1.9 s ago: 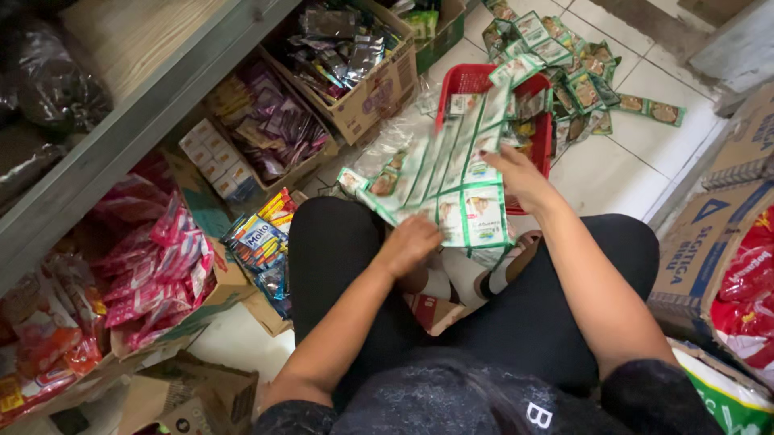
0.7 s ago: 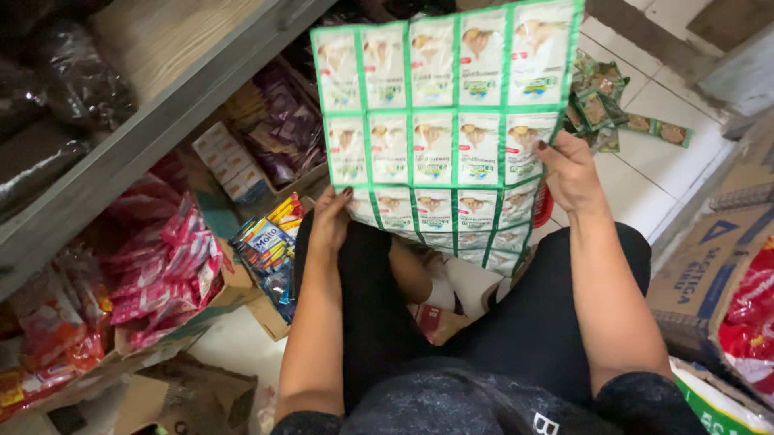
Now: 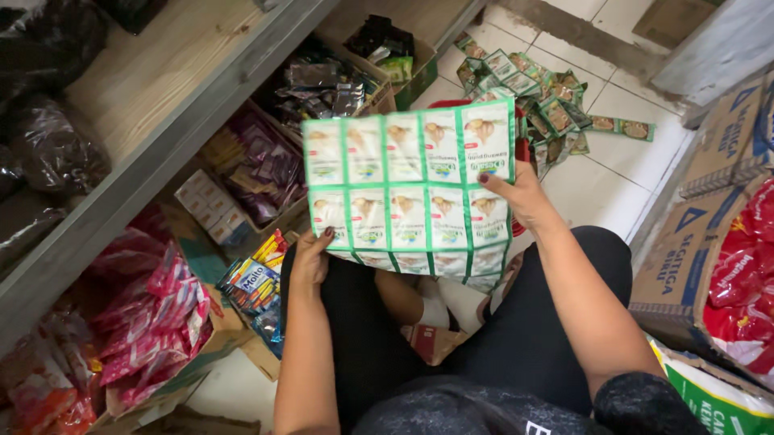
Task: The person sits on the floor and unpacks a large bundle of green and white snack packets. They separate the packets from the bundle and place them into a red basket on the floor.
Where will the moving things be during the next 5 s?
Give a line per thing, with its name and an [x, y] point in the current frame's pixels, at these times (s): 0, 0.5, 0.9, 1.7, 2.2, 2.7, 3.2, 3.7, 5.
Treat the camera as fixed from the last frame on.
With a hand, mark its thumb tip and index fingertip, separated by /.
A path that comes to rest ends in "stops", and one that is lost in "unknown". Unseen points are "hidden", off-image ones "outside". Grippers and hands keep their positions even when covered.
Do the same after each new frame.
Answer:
sheet of green and white sachets: [414, 191] [425, 198] [435, 221] [430, 222] [434, 216] [432, 229] [434, 222] [433, 224] [431, 238]
left hand: [331, 233]/[333, 221] [353, 181]/[315, 154] [429, 186]/[417, 171] [414, 188]/[402, 187] [404, 198]/[400, 190] [417, 222]/[418, 211] [408, 207]/[407, 199] [406, 195]/[402, 200] [417, 205]/[414, 202]
right hand: [483, 179]/[477, 166] [474, 195]/[464, 178] [466, 205]/[455, 194] [454, 176]/[445, 177] [461, 174]/[461, 172] [447, 190]/[444, 189] [453, 177]/[454, 177] [452, 180]/[451, 181] [439, 189]/[440, 189]

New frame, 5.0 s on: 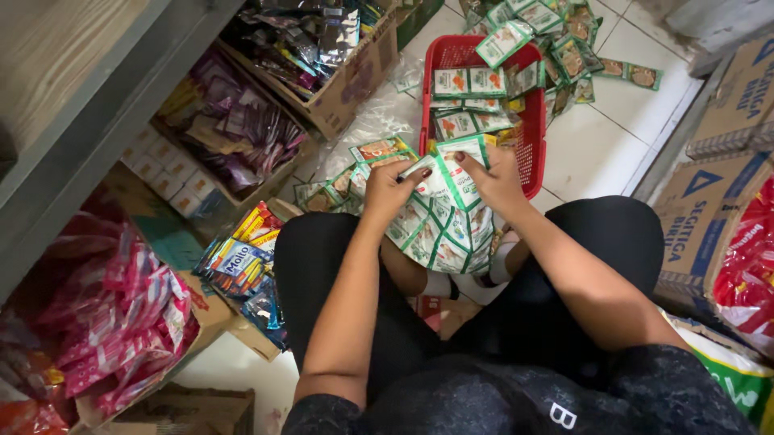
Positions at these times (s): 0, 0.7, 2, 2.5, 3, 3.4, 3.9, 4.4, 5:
sheet of green and white sachets: [441, 211] [430, 197] [339, 280] outside outside [290, 275] [353, 258] [350, 243] [357, 222]
left hand: [427, 171]/[422, 166] [390, 146]/[386, 140] outside outside unknown
right hand: [458, 156]/[457, 154] [494, 109]/[491, 96] [431, 250]/[422, 222] [265, 54]/[212, 55] [385, 361]/[387, 349] [445, 276]/[423, 256] [438, 216]/[420, 203] [428, 225]/[407, 212] [437, 187]/[417, 167]

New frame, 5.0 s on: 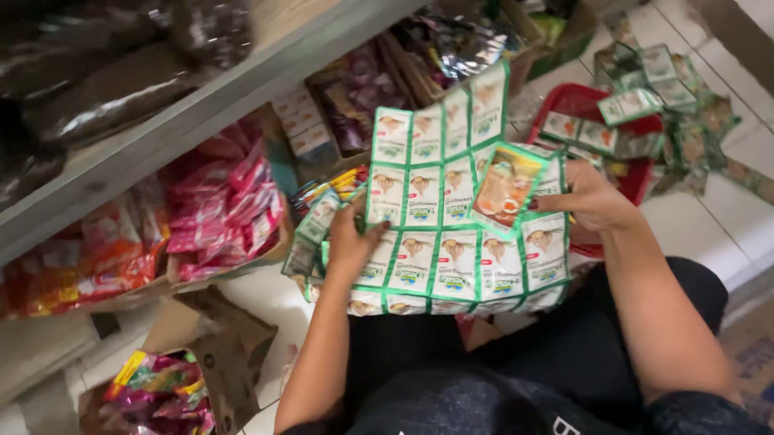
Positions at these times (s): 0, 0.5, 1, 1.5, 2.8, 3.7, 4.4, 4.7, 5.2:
sheet of green and white sachets: [447, 211] [439, 213] [441, 208] [426, 206] [386, 183] [408, 131] [449, 180] [435, 162] [435, 190]
left hand: [385, 224]/[365, 215] [387, 214]/[369, 197] [375, 204]/[378, 197] [350, 216]/[355, 195] [298, 192]/[295, 170] [300, 182]/[306, 144] [347, 171]/[350, 157] [324, 146]/[332, 129] [333, 191]/[331, 168]
right hand: [536, 206]/[523, 185] [520, 187]/[513, 174] [541, 210]/[534, 192] [546, 206]/[545, 188] [577, 174]/[551, 163] [553, 190]/[547, 174] [583, 168]/[580, 155] [534, 197]/[533, 184] [530, 201]/[521, 197]

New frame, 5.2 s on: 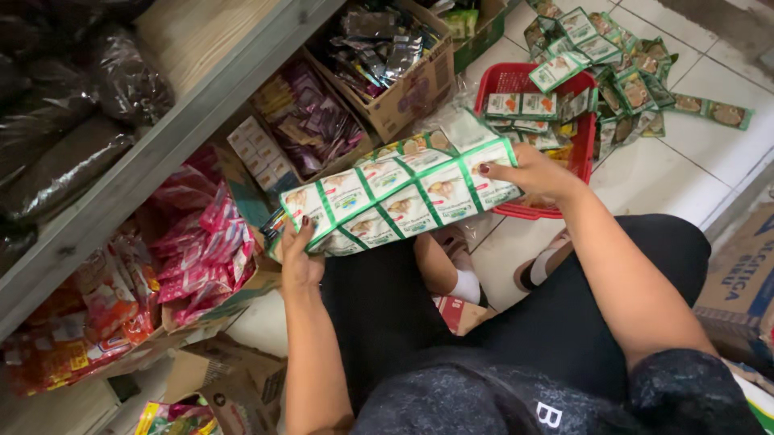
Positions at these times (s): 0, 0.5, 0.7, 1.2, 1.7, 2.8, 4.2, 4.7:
sheet of green and white sachets: [399, 191] [433, 162] [443, 166] [414, 162] [400, 136] [435, 184] [444, 190] [422, 165]
left hand: [308, 223]/[303, 204] [339, 198]/[319, 178] [340, 181]/[334, 172] [302, 186]/[303, 183] [273, 181]/[273, 159] [335, 204]/[309, 183] [432, 177]/[419, 174] [409, 124]/[390, 116]
right hand: [487, 170]/[480, 170] [550, 128]/[544, 126] [560, 131]/[555, 129] [560, 111]/[555, 107] [602, 115]/[572, 81] [516, 154]/[505, 150] [525, 121]/[516, 117] [494, 159]/[492, 153]

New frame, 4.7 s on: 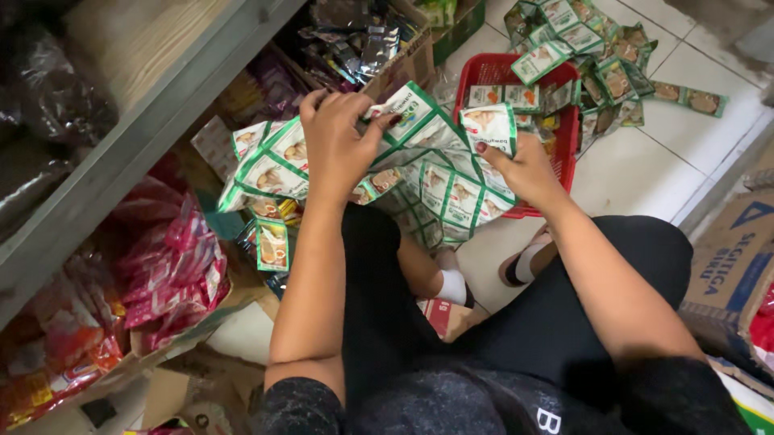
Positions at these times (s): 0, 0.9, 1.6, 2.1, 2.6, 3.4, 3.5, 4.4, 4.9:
sheet of green and white sachets: [405, 157] [440, 164] [449, 173] [446, 182] [436, 168] [453, 172] [451, 172] [443, 170] [439, 167]
left hand: [392, 115]/[371, 105] [412, 116]/[398, 108] [429, 138]/[412, 125] [427, 136]/[416, 133] [405, 117]/[389, 116] [478, 167]/[434, 90] [476, 161]/[443, 90] [471, 167]/[472, 157] [450, 138]/[448, 132]
right hand: [480, 151]/[478, 144] [482, 136]/[472, 125] [488, 139]/[483, 126] [504, 121]/[500, 105] [482, 155]/[478, 133] [506, 130]/[497, 126] [505, 133]/[494, 128] [492, 144]/[484, 141] [484, 160]/[478, 133]

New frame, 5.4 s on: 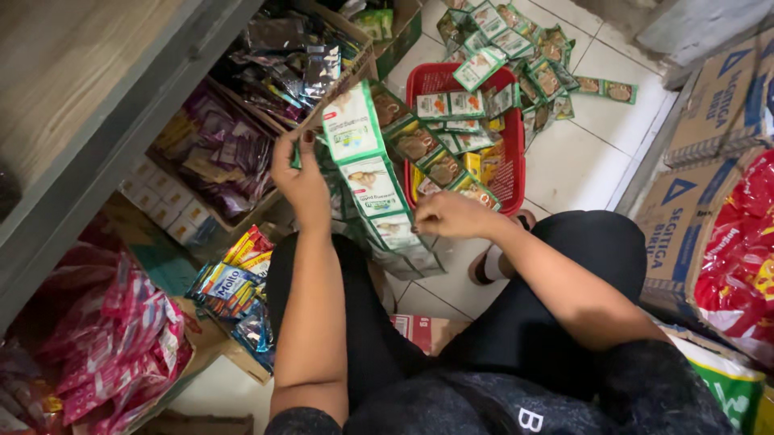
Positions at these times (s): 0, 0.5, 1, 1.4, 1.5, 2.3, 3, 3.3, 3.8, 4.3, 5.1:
sheet of green and white sachets: [381, 181] [452, 185] [461, 140] [418, 151] [416, 151] [389, 152] [397, 181] [403, 192] [393, 193] [400, 194] [412, 179]
left hand: [308, 135]/[311, 135] [443, 189]/[430, 129] [479, 221]/[470, 201] [419, 170]/[417, 157] [404, 169]/[404, 156] [328, 140]/[335, 118] [410, 184]/[368, 125] [418, 221]/[412, 209] [382, 171]/[387, 159] [369, 163]/[378, 161] [403, 180]/[398, 180]
right hand: [420, 233]/[420, 227] [482, 155]/[474, 150] [544, 106]/[522, 98] [478, 161]/[467, 139] [468, 170]/[465, 134] [476, 166]/[468, 153] [452, 191]/[442, 180] [453, 188]/[451, 186] [433, 182]/[431, 175] [438, 179]/[436, 176] [463, 157]/[474, 126]

